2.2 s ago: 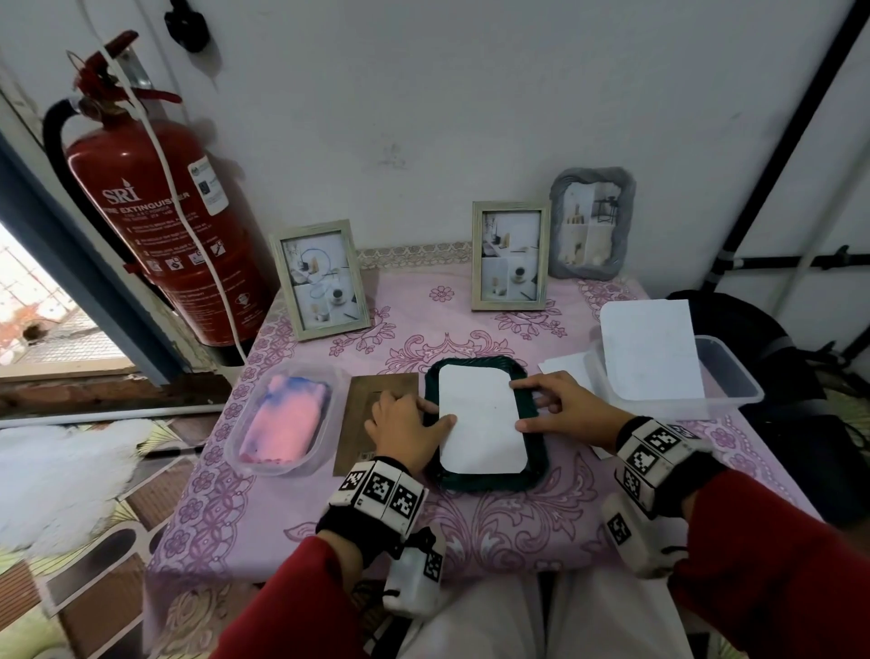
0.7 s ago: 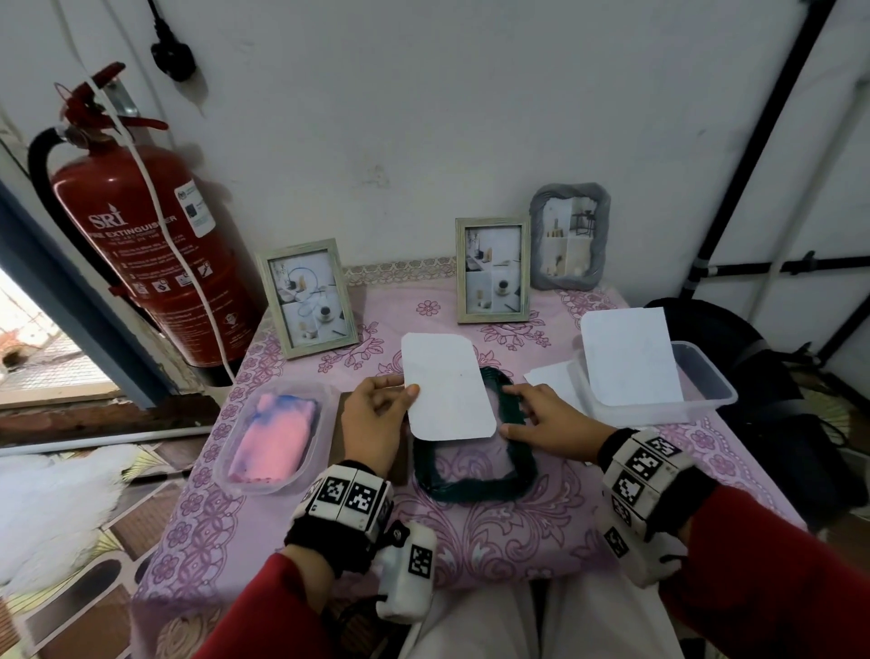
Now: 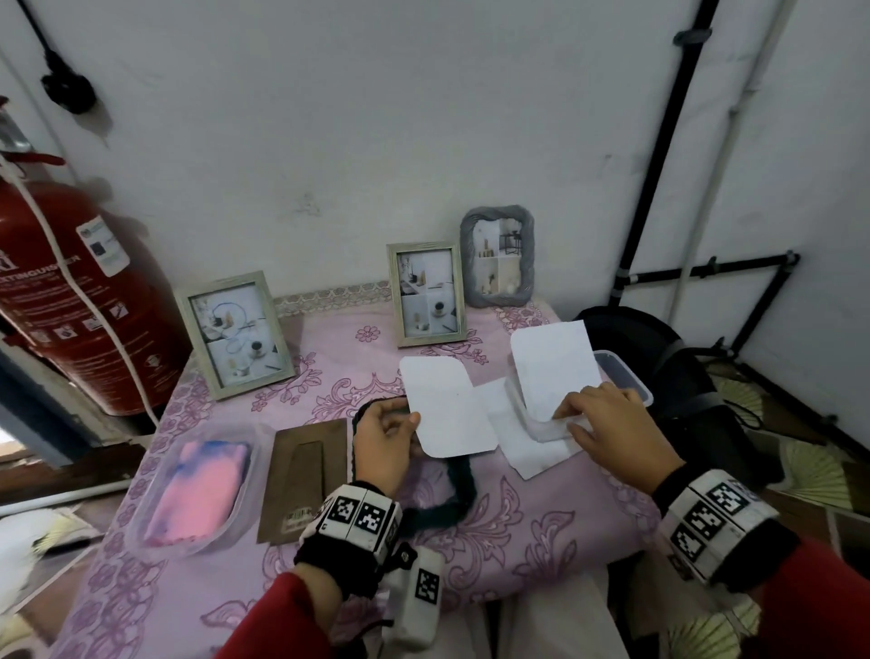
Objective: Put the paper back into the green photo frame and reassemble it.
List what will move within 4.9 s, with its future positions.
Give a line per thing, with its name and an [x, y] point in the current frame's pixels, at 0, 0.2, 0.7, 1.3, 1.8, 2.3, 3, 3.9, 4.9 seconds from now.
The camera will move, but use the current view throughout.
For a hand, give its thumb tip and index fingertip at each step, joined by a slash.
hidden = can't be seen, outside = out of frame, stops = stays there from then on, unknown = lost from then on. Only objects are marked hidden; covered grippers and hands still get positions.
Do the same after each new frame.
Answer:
white rounded paper insert: [447, 405] [471, 411] [534, 433] [455, 417] stops
cat photo with white back: [556, 368] [556, 368] [556, 368] [556, 368] [561, 376] [564, 358] [531, 273] [400, 345] [416, 448]
left hand: [412, 414]/[406, 402] [435, 419]/[428, 407] [493, 434]/[485, 418] [494, 405]/[498, 399] [517, 351]/[510, 353] [526, 330]/[525, 324] [494, 276]/[486, 259] [374, 364]/[349, 317] [385, 459]/[368, 419]
right hand: [570, 421]/[555, 417] [580, 413]/[566, 413] [584, 417]/[567, 418] [584, 404]/[560, 404] [583, 340]/[587, 319] [581, 309]/[586, 304] [559, 241]/[555, 237] [429, 357]/[432, 294] [437, 447]/[436, 401]

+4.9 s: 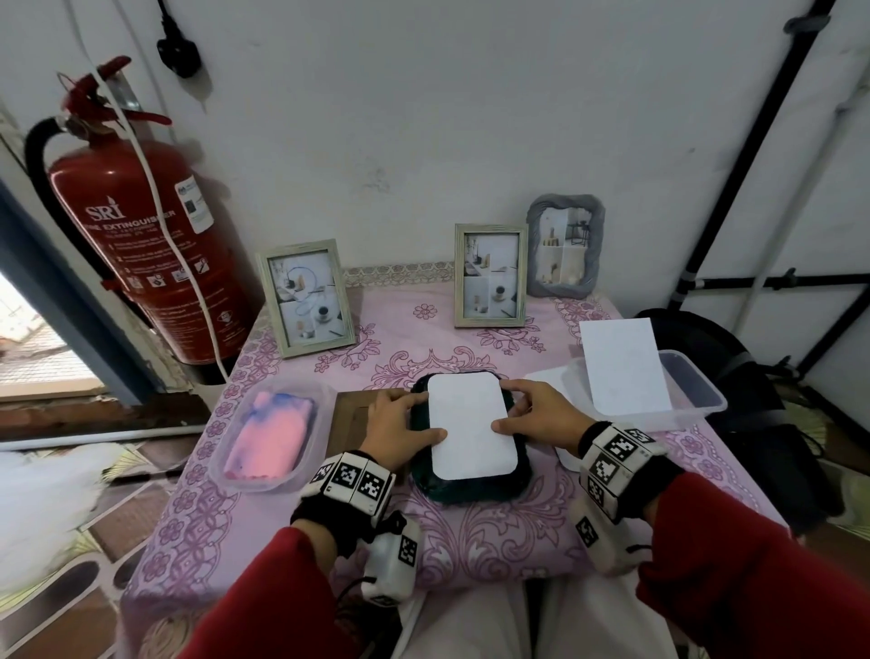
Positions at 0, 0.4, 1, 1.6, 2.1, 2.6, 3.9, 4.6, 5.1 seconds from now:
brown frame backing board: [355, 419] [355, 419] [355, 419] [355, 419] [378, 436] [379, 436] [404, 395] [471, 424] [472, 431]
left hand: [441, 430]/[425, 391] [441, 435]/[421, 403] [441, 437]/[422, 404] [387, 437]/[363, 401] [388, 440]/[356, 415] [396, 439]/[361, 413] [373, 378]/[368, 357] [438, 412]/[426, 394] [442, 421]/[428, 402]
right hand: [493, 425]/[494, 381] [492, 433]/[495, 389] [496, 426]/[496, 393] [495, 428]/[495, 394] [497, 427]/[495, 393] [499, 427]/[496, 394] [519, 428]/[504, 401] [520, 425]/[505, 401] [515, 417]/[504, 399]

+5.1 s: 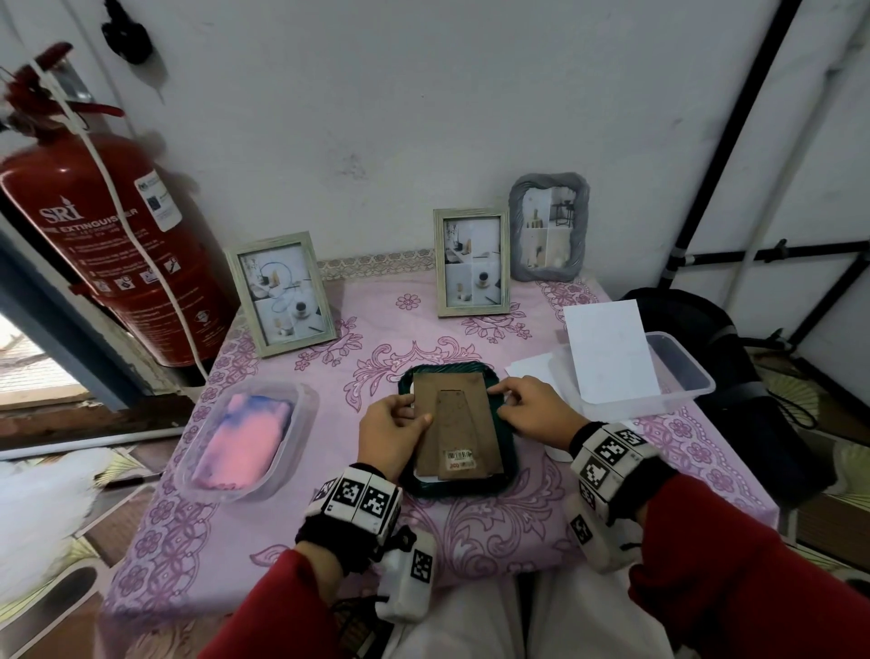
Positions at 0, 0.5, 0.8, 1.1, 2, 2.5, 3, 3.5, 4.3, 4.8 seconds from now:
left hand: [425, 416]/[411, 397] [418, 420]/[406, 404] [427, 426]/[410, 407] [425, 427]/[408, 405] [419, 445]/[410, 451] [416, 443]/[408, 451] [431, 413]/[412, 398] [427, 411]/[411, 403] [426, 408]/[398, 383] [424, 409]/[400, 383]
right hand: [500, 407]/[489, 390] [483, 417]/[489, 389] [483, 424]/[487, 393] [484, 417]/[487, 391] [491, 444]/[501, 443] [492, 438]/[505, 442] [473, 401]/[490, 378] stops

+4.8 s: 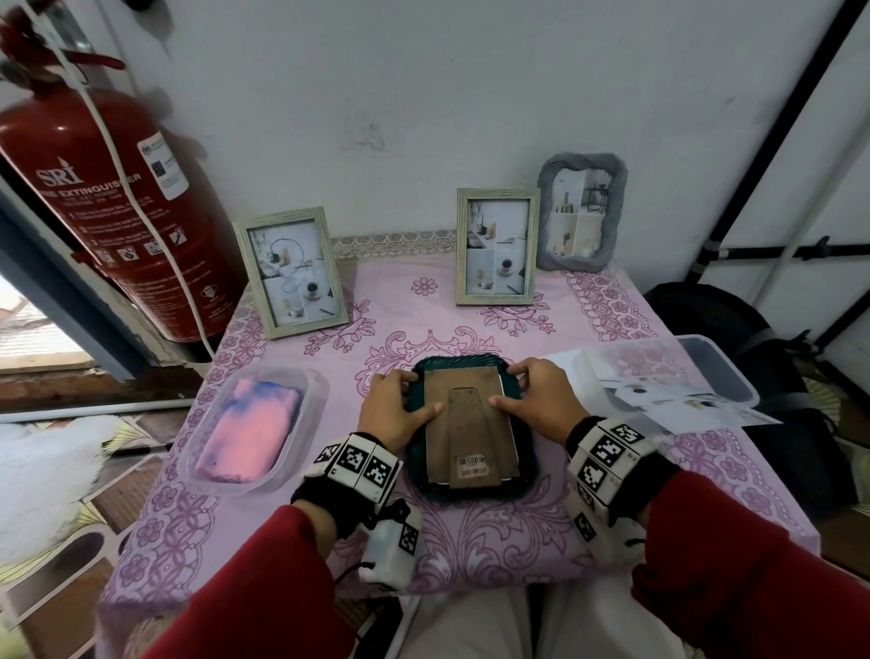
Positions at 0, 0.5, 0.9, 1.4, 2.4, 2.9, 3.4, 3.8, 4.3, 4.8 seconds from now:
left hand: [440, 404]/[414, 375] [439, 403]/[418, 373] [438, 404]/[416, 372] [439, 405]/[417, 372] [431, 462]/[414, 443] [435, 483]/[425, 457] [430, 481]/[419, 470] [433, 482]/[420, 472] [429, 483]/[427, 473] [423, 481]/[429, 474]
right hand: [489, 396]/[509, 368] [490, 395]/[504, 368] [490, 395]/[499, 363] [491, 394]/[497, 362] [520, 454]/[520, 441] [519, 477]/[516, 452] [520, 473]/[526, 467] [522, 475]/[517, 463] [524, 476]/[518, 467] [527, 476]/[524, 472]

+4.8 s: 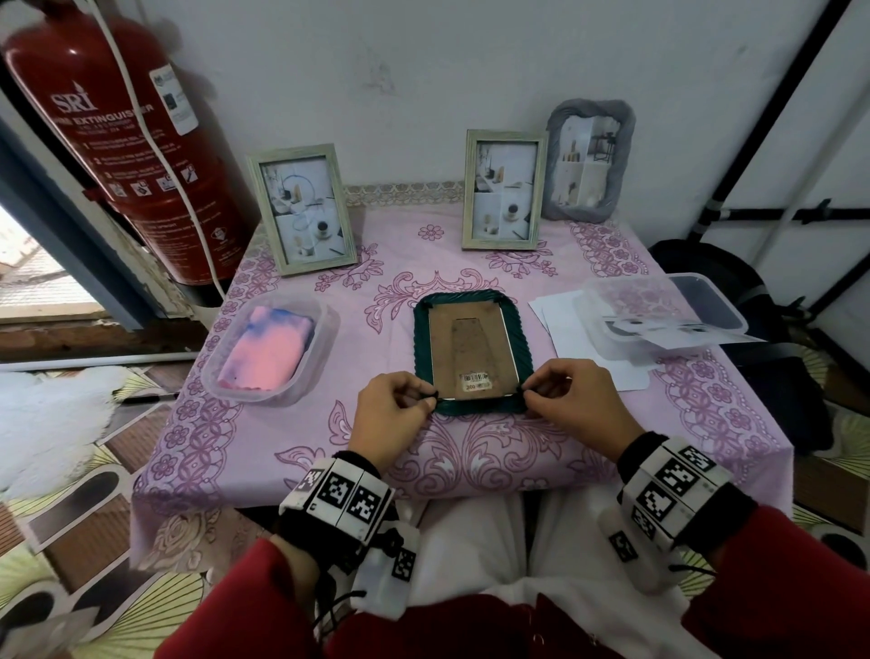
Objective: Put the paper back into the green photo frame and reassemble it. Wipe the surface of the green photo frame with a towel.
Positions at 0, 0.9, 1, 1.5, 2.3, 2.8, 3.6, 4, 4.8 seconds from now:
green photo frame: [472, 352] [472, 352] [472, 347] [505, 308] [493, 263] [468, 312] [450, 354] [450, 362] [451, 362]
cat photo with white back: hidden hidden hidden hidden [513, 211] [480, 273] [452, 333] [451, 343] [448, 342]
brown frame backing board: [472, 349] [472, 349] [469, 336] [510, 320] hidden hidden hidden hidden hidden
pink and blue towel: [265, 348] [265, 348] [265, 348] [265, 348] [265, 348] [265, 348] [265, 348] [265, 348] [283, 344]
left hand: [430, 399]/[436, 392] [426, 371]/[415, 354] [423, 370]/[417, 347] [482, 342]/[471, 311] [446, 279]/[416, 240] [436, 304]/[407, 264] [427, 347]/[396, 314] [418, 355]/[398, 325] [287, 375]/[298, 334]
right hand: [527, 395]/[525, 390] [478, 376]/[463, 364] [468, 377]/[452, 361] [483, 277]/[483, 254] [548, 233]/[552, 220] [512, 297]/[529, 268] [486, 355]/[500, 322] [486, 362]/[496, 330] [488, 362]/[495, 333]

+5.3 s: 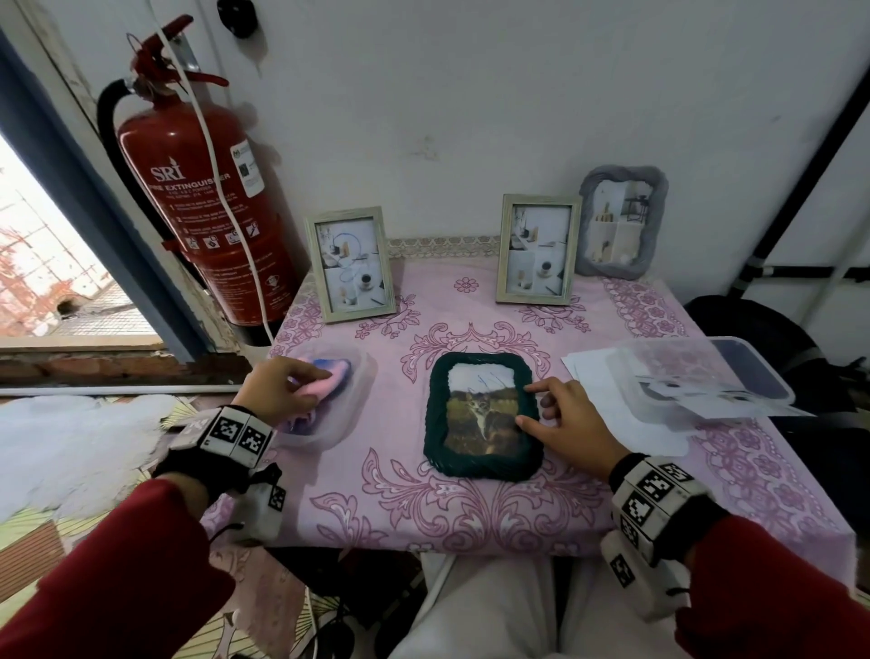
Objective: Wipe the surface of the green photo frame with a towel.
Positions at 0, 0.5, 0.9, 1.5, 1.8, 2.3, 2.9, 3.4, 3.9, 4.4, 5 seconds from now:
pink and blue towel: [318, 387] [404, 317] [482, 377] [472, 394] [463, 390] [500, 388] [490, 424] [468, 405] [489, 386] [500, 404] [502, 401]
left hand: [316, 399]/[333, 381] [398, 333]/[410, 304] [500, 402]/[501, 390] [453, 451]/[446, 363] [453, 455]/[446, 366] [453, 457]/[455, 370] [453, 456]/[455, 369] [454, 458]/[456, 370] [448, 461]/[456, 370] stops
right hand: [519, 417]/[526, 388] [517, 418]/[525, 389] [519, 419]/[526, 389] [464, 406]/[460, 365] [460, 410]/[454, 392] [508, 408]/[494, 405] [497, 444]/[483, 437] [473, 410]/[466, 407] [488, 394]/[483, 391] [513, 426]/[484, 415] [511, 427]/[488, 414]

